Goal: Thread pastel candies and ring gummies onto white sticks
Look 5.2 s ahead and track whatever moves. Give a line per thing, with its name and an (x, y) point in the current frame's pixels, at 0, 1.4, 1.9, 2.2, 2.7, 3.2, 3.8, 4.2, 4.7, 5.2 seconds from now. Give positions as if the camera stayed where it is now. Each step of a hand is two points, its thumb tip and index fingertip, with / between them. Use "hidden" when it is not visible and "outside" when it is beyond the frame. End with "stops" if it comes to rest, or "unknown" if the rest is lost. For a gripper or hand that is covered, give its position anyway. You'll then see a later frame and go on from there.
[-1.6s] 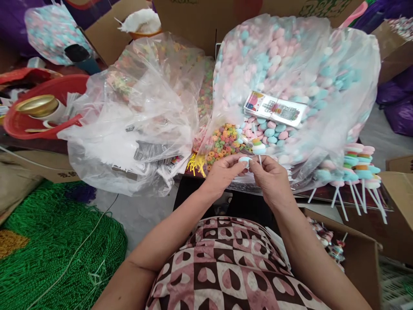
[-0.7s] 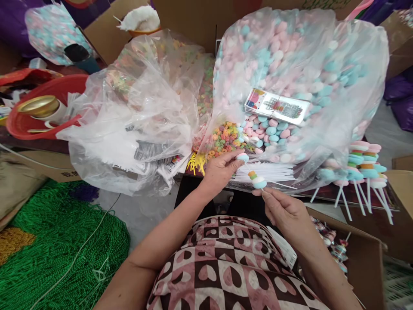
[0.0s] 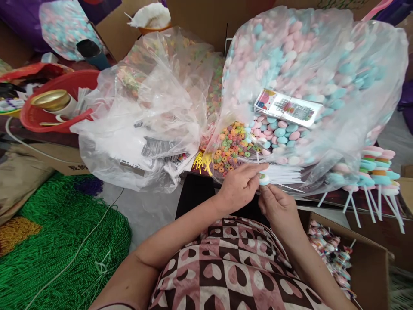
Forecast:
candy skewer on white stick: (263, 179) (262, 142) (268, 143) (267, 146) (260, 181) (261, 181) (257, 176) (260, 177) (317, 172) (317, 170)
ring gummy: hidden (233, 151) (255, 159) (255, 159) (243, 153) (248, 157) (247, 154) (261, 163) (318, 155) (318, 153)
left hand: (259, 173)/(273, 165) (239, 150)/(239, 151) (257, 157)/(250, 160) (258, 160)/(252, 161) (244, 151)/(239, 151) (251, 155)/(245, 155) (248, 153)/(248, 152) (257, 159)/(263, 165) (265, 141)/(265, 142) (267, 155)/(273, 157)
right hand: (262, 185)/(259, 198) (256, 153)/(255, 155) (258, 157)/(257, 158) (256, 160)/(255, 160) (265, 193)/(253, 194) (266, 193)/(255, 196) (259, 188)/(250, 191) (260, 186)/(250, 191) (312, 185)/(297, 185) (310, 183)/(296, 183)

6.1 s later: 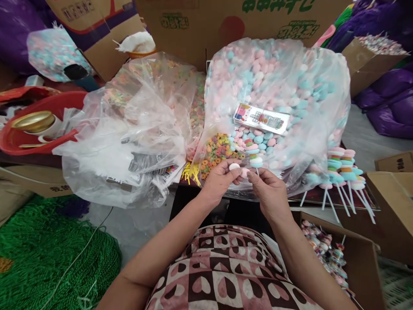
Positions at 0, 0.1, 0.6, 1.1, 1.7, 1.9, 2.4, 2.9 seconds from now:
candy skewer on white stick: (254, 158) (257, 157) (251, 156) (250, 187) (247, 185) (244, 186) (248, 183) (270, 189)
pink pastel candy: (245, 172) (245, 174) (236, 170) (234, 166) (236, 170) (236, 169) (239, 167) (260, 170)
left hand: (245, 167)/(242, 162) (241, 165)/(241, 160) (243, 171)/(242, 162) (236, 165)/(239, 158) (236, 172)/(243, 161) (237, 171)/(244, 161) (238, 170)/(240, 159) (240, 180)/(234, 156)
right hand: (249, 171)/(249, 171) (248, 172)/(249, 173) (251, 171)/(246, 172) (254, 202)/(246, 201) (254, 200)/(247, 201) (250, 200)/(242, 201) (256, 196)/(244, 199) (289, 211)/(268, 210)

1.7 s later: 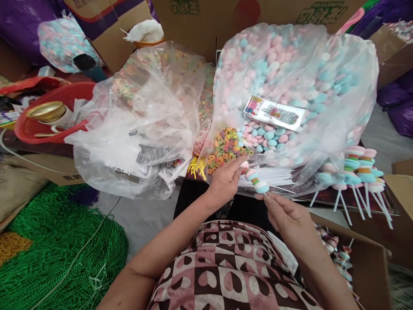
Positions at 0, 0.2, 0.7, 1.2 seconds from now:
candy skewer on white stick: (256, 182) (252, 182) (256, 179) (281, 186)
pink pastel candy: (244, 165) (244, 164) (248, 163) (271, 166)
left hand: (244, 167)/(252, 157) (245, 167)/(253, 156) (247, 165)/(249, 154) (249, 175)/(243, 150)
right hand: (262, 197)/(253, 198) (258, 197)/(249, 197) (265, 193)/(251, 196) (301, 210)/(277, 207)

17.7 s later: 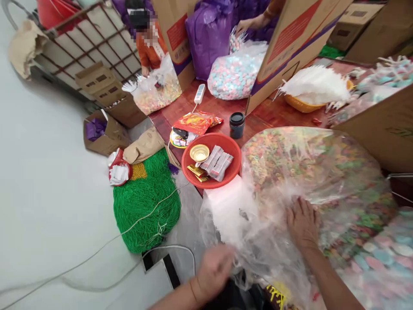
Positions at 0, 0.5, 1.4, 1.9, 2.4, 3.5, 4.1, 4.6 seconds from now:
gold cup lid: (199, 152) (207, 158) (222, 169) stops
white cup: (203, 160) (203, 160) (201, 155) (202, 148) (217, 205) (240, 214) stops
right hand: (289, 209)/(293, 198) (291, 209)/(295, 206) (293, 212)/(296, 208) (293, 209)/(298, 201) (318, 220)/(319, 210) outside outside outside

